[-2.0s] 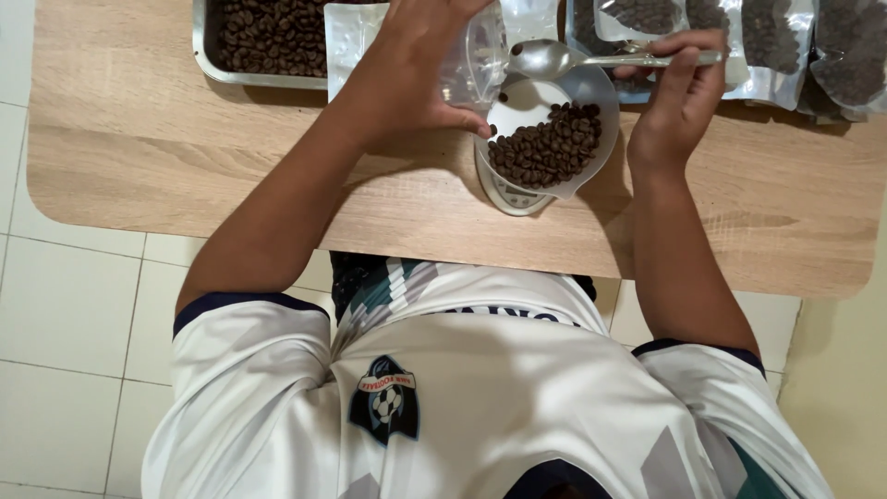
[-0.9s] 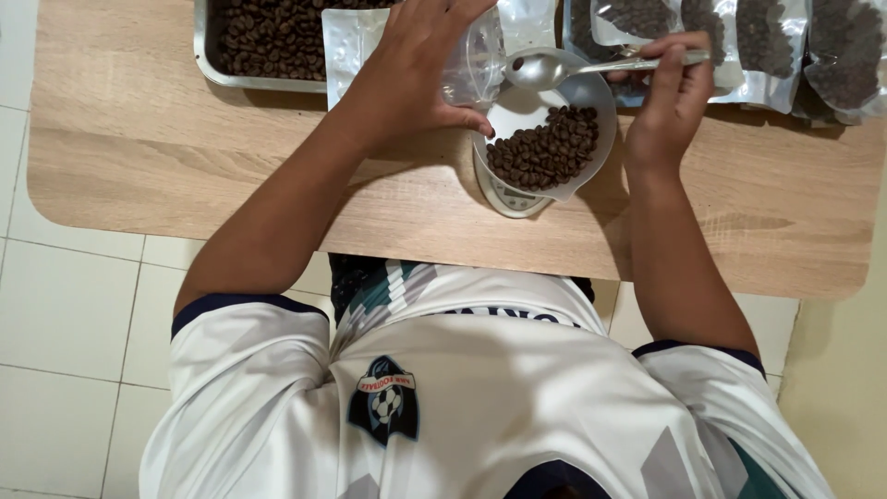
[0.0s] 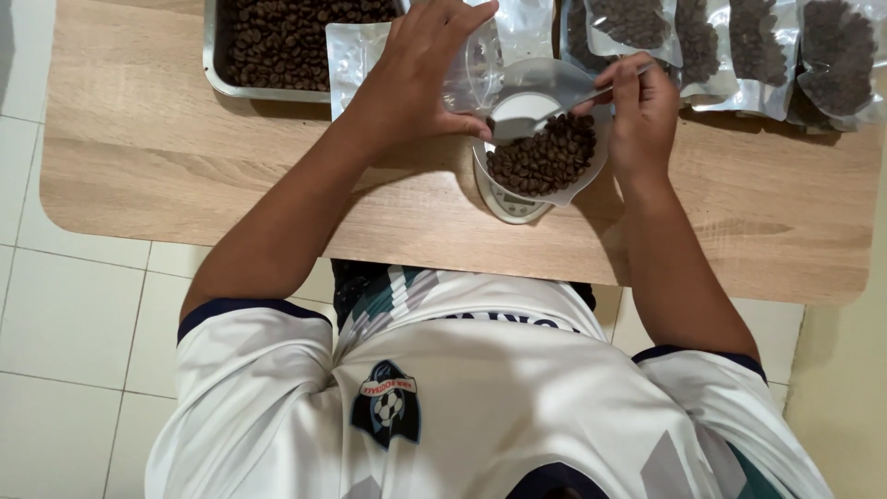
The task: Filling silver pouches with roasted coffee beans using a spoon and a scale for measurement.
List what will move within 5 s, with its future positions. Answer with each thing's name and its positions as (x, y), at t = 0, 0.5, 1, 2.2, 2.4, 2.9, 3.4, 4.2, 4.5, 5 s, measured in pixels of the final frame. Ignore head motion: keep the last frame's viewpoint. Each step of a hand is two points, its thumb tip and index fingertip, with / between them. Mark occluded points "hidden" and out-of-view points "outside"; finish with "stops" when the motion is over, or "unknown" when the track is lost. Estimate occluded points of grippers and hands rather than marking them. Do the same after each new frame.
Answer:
metal spoon: (561, 109) (587, 76) (589, 65) (596, 104) (586, 103) (586, 78) (597, 64) (577, 71) (593, 99) (577, 91)
right hand: (626, 61)/(602, 83) (670, 53)/(640, 62) (659, 92)/(635, 72) (688, 52)/(648, 73) (678, 52)/(642, 72) (676, 52)/(642, 63) (671, 83)/(650, 69) (661, 86)/(637, 74) (692, 66)/(661, 70) (660, 54)/(631, 68)

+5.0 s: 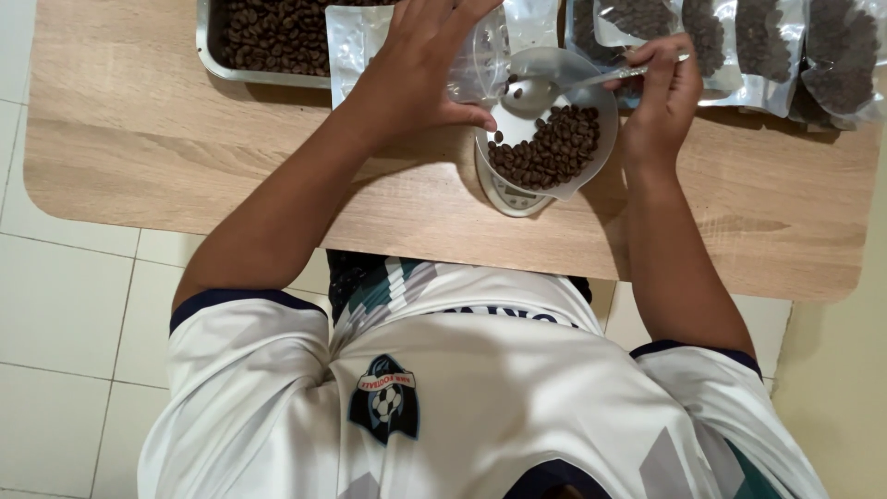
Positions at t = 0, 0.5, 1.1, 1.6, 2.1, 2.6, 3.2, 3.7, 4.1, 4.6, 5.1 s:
metal spoon: (582, 82) (583, 53) (584, 75) (593, 70) (608, 57) (591, 67) (611, 82) (571, 89) (605, 68) (619, 86) (591, 78)
right hand: (668, 45)/(637, 60) (665, 79)/(644, 63) (667, 42)/(637, 59) (685, 54)/(652, 58) (688, 71)/(665, 62) (669, 39)/(647, 52) (685, 67)/(662, 70) (647, 47)/(622, 65) (686, 54)/(659, 56) (712, 69)/(677, 69) (678, 38)/(650, 56)

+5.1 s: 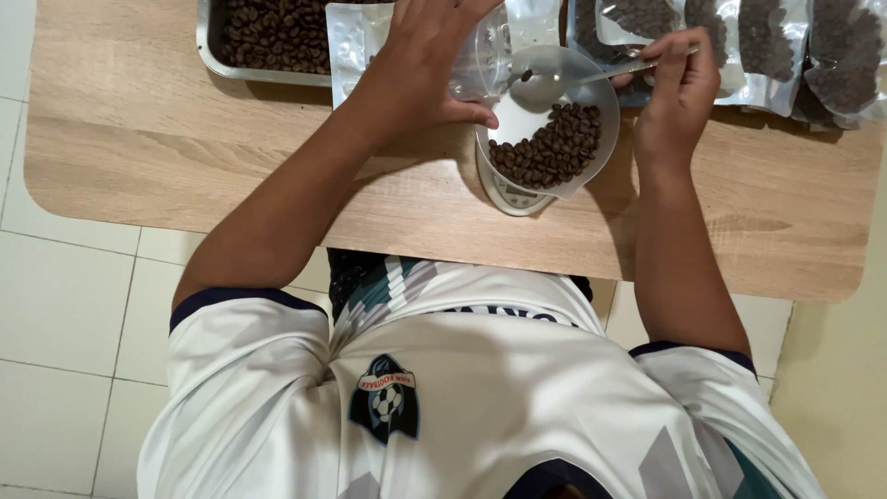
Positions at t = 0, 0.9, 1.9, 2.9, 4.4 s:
metal spoon: (593, 76) (621, 83) (591, 77) (609, 58) (629, 92)
right hand: (681, 36)/(652, 54) (716, 70)/(686, 66) (678, 44)/(651, 52) (689, 79)/(672, 66) (708, 48)/(689, 61)

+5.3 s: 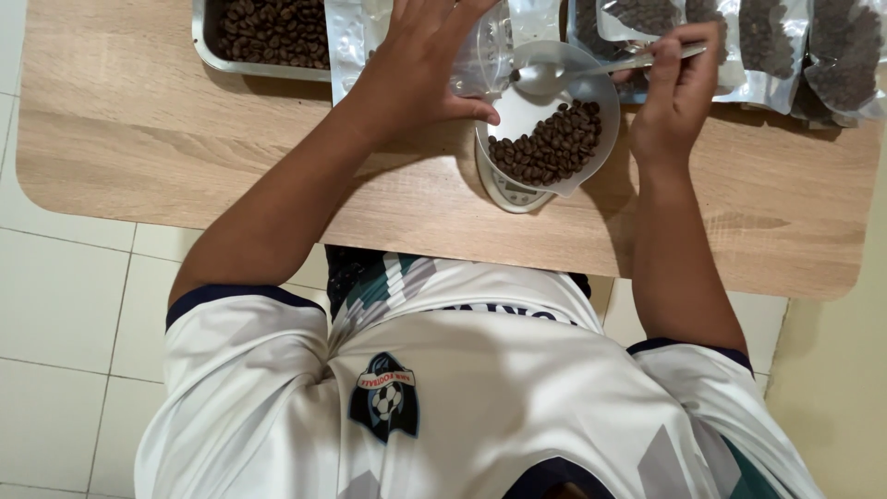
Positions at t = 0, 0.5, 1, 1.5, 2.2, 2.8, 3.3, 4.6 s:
metal spoon: (596, 69) (602, 89) (624, 94) (623, 75) (619, 71) (620, 51) (597, 65) (590, 66)
right hand: (674, 37)/(661, 46) (676, 41)/(663, 52) (705, 25)/(679, 52) (709, 28)/(684, 45) (702, 37)/(677, 45) (694, 68)/(682, 57) (675, 32)/(659, 45) (661, 38)/(646, 47)

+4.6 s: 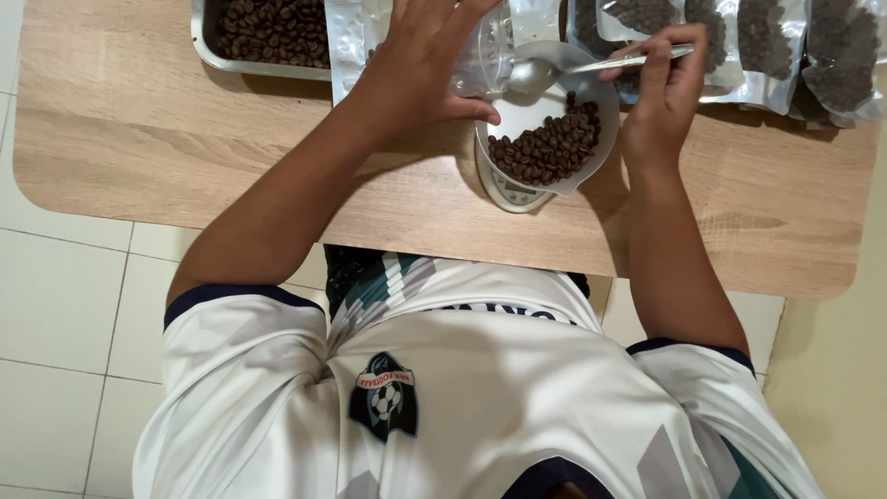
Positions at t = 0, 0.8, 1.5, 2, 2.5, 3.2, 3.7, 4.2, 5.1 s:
metal spoon: (589, 67) (577, 56) (623, 84) (604, 63) (593, 57) (640, 88) (620, 68) (608, 82) (583, 65)
right hand: (660, 39)/(645, 48) (649, 73)/(652, 64) (704, 29)/(686, 48) (689, 32)/(670, 43) (675, 67)/(667, 60) (728, 41)/(703, 57) (704, 40)/(681, 47) (700, 38)/(673, 51) (656, 79)/(654, 69)

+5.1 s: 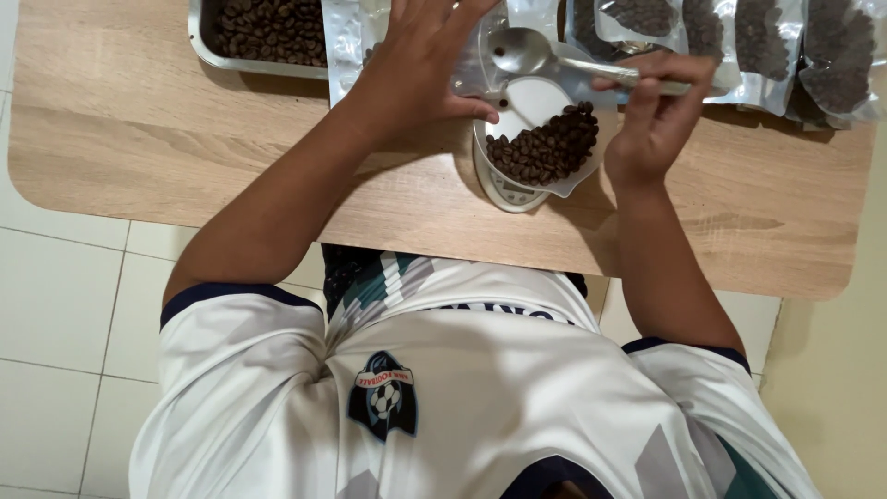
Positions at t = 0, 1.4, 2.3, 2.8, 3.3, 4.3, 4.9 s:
metal spoon: (582, 65) (597, 50) (586, 92) (599, 66) (606, 61) (574, 82) (587, 67)
right hand: (654, 79)/(653, 69) (669, 70)/(669, 61) (667, 39)/(649, 57) (673, 30)/(666, 41) (676, 52)/(680, 53) (646, 47)/(636, 57) (662, 43)/(653, 51)

